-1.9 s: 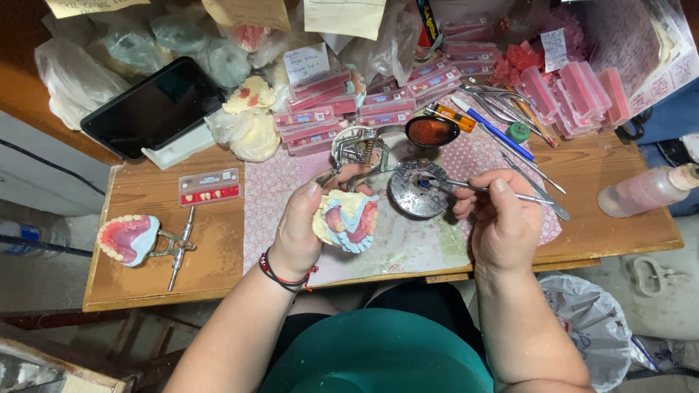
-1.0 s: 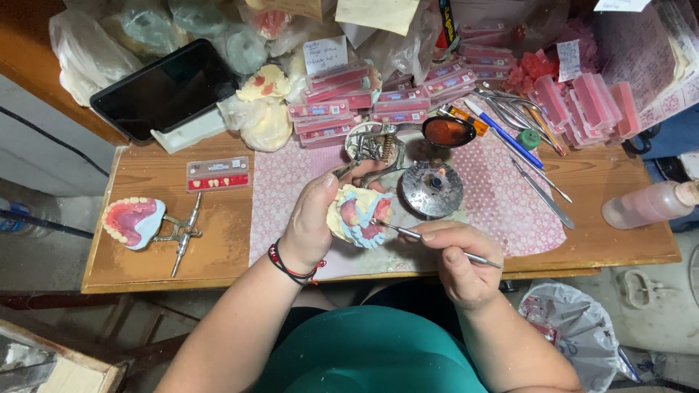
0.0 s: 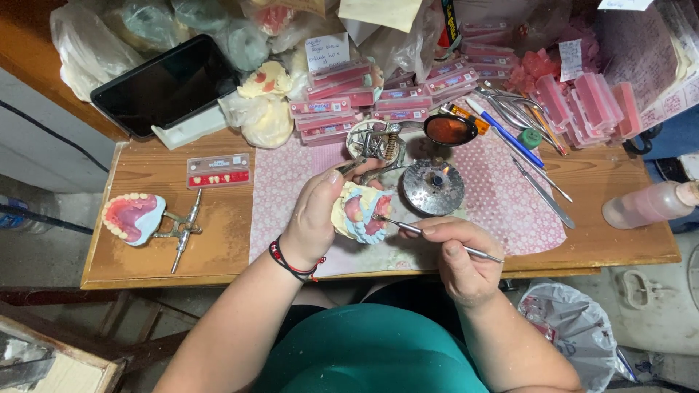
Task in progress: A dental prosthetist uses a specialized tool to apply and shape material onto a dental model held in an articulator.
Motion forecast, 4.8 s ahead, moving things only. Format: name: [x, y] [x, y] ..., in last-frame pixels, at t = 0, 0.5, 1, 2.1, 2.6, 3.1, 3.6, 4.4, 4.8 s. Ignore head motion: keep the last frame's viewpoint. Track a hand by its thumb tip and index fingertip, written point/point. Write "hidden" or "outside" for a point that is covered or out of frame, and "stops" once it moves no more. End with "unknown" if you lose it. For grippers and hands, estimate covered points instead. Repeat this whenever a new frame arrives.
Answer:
metal wax spatula: [440, 239] [440, 239] [444, 238] [447, 249] [442, 256] [446, 259] [450, 258] [441, 245] [445, 256]
left hand: [342, 175]/[378, 167] [345, 177]/[382, 168] [348, 183]/[387, 174] [335, 177]/[377, 161] [321, 185]/[355, 159] [317, 190]/[351, 157] [317, 189]/[352, 153] [321, 191]/[358, 152] [332, 197]/[370, 153]
right hand: [452, 244]/[427, 236] [448, 245]/[424, 236] [454, 241]/[428, 235] [461, 256]/[433, 247] [456, 266]/[429, 255] [457, 274]/[433, 260] [454, 272]/[435, 256] [446, 255]/[422, 241] [448, 265]/[422, 248]

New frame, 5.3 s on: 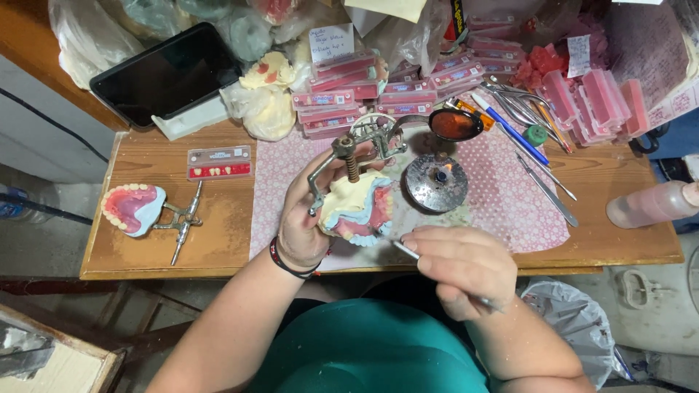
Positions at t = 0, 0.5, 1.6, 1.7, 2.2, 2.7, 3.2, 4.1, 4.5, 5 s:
dental model on metal articulator with cream plaster base: [355, 196] [350, 196] [341, 190] [338, 193] [335, 196] [334, 193] [335, 192] [351, 195] [353, 208] [347, 211]
metal wax spatula: [446, 274] [441, 268] [508, 191] [472, 231] [419, 263] [400, 270] [425, 260] [507, 188] [510, 191] [514, 193]
left hand: [321, 201]/[354, 152] [310, 205]/[338, 159] [287, 198]/[305, 160] [283, 197]/[317, 153] [286, 197]/[310, 197] [281, 199]/[314, 166] [283, 196]/[295, 168] [279, 152]/[355, 158] [339, 290]/[340, 153] [365, 263]/[342, 193]
right hand: [446, 300]/[415, 267] [452, 297]/[422, 264] [531, 182]/[507, 180] [488, 237]/[460, 226] [429, 280]/[406, 260] [411, 301]/[390, 270] [434, 281]/[411, 259] [524, 175]/[497, 179] [528, 178]/[500, 182] [530, 180]/[504, 186]

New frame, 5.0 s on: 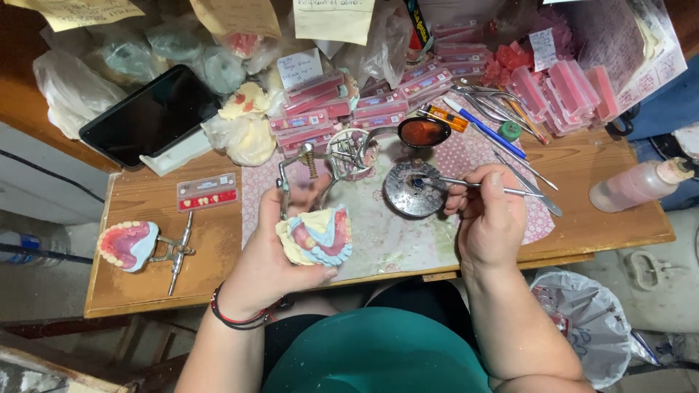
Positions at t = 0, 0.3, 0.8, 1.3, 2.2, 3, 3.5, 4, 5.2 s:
dental model on metal articulator with cream plaster base: [316, 223] [319, 221] [336, 213] [338, 207] [335, 214] [337, 215] [337, 219] stops
metal wax spatula: [481, 187] [482, 187] [480, 186] [461, 185] [470, 188] [468, 192] [418, 223] [418, 226] [416, 234]
left hand: [337, 271]/[309, 206] [335, 269]/[286, 167] [357, 250]/[319, 176] [356, 242]/[316, 174] [346, 254]/[326, 174] [345, 255]/[327, 175] [344, 255]/[325, 177] [341, 256]/[326, 181] [340, 259]/[332, 186]
right hand: [492, 173]/[471, 181] [494, 173]/[472, 181] [493, 174]/[472, 181] [478, 173]/[460, 180] [478, 175]/[458, 181] [475, 184]/[457, 185] [420, 225]/[403, 220] [420, 229]/[404, 225] [418, 236]/[402, 232]

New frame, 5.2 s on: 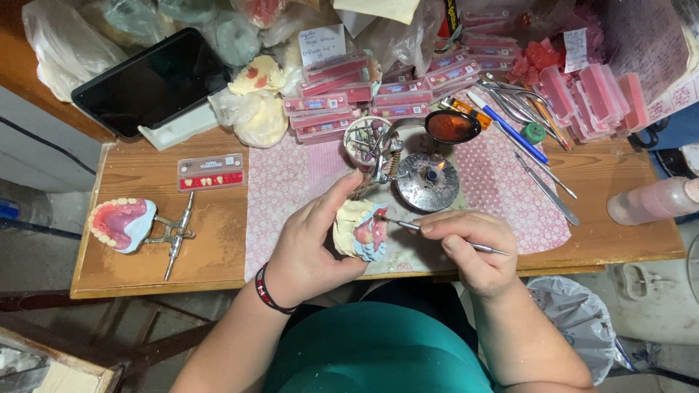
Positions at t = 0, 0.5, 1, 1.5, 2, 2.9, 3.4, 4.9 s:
dental model on metal articulator with cream plaster base: [362, 217] [363, 217] [363, 216] [362, 215] [358, 217] [355, 215] [352, 207] [351, 205]
metal wax spatula: [443, 236] [447, 237] [445, 239] [448, 236] [448, 237] [494, 205] [497, 194] [496, 195]
left hand: [357, 256]/[358, 178] [357, 256]/[361, 180] [356, 253]/[361, 180] [358, 253]/[358, 178] [359, 252]/[350, 176] [365, 252]/[347, 172] [365, 246]/[340, 160] [361, 247]/[342, 159]
right hand: [446, 239]/[428, 233] [448, 240]/[429, 234] [447, 242]/[427, 236] [448, 239]/[430, 233] [457, 241]/[436, 234] [505, 198]/[482, 193] [508, 185]/[489, 182] [508, 187]/[490, 185]

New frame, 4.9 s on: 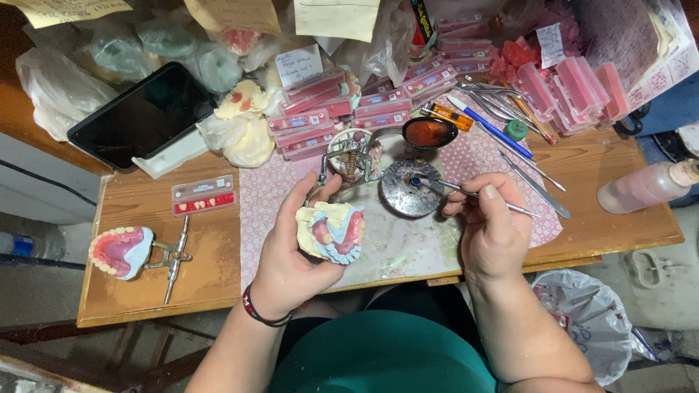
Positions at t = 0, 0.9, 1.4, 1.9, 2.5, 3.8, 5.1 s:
metal wax spatula: [475, 196] [427, 242] [423, 249] [427, 250] [426, 258] [420, 262] [413, 281]
left hand: [344, 258]/[317, 175] [341, 264]/[326, 182] [344, 263]/[325, 184] [340, 265]/[325, 185] [347, 265]/[317, 182] [348, 260]/[319, 183] [348, 258]/[305, 197]
right hand: [486, 188]/[469, 187] [432, 247]/[410, 240] [428, 253]/[407, 247] [434, 255]/[412, 249] [434, 270]/[412, 263] [422, 272]/[399, 258] [420, 299]/[394, 279]

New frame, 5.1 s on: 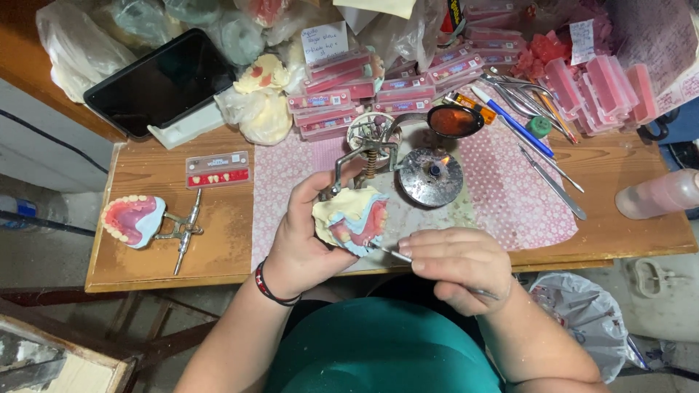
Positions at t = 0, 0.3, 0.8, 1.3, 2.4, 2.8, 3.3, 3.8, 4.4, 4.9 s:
metal wax spatula: [434, 271] [427, 273] [437, 267] [449, 260] [441, 268] [443, 260] [453, 250] [436, 247] [429, 256] [530, 163]
right hand: [441, 290]/[414, 268] [429, 299]/[405, 272] [444, 285]/[418, 264] [457, 271]/[433, 256] [446, 282]/[423, 268] [448, 273]/[425, 261] [463, 264]/[438, 249] [440, 261]/[419, 243] [437, 270]/[413, 253] [528, 158]/[511, 149]

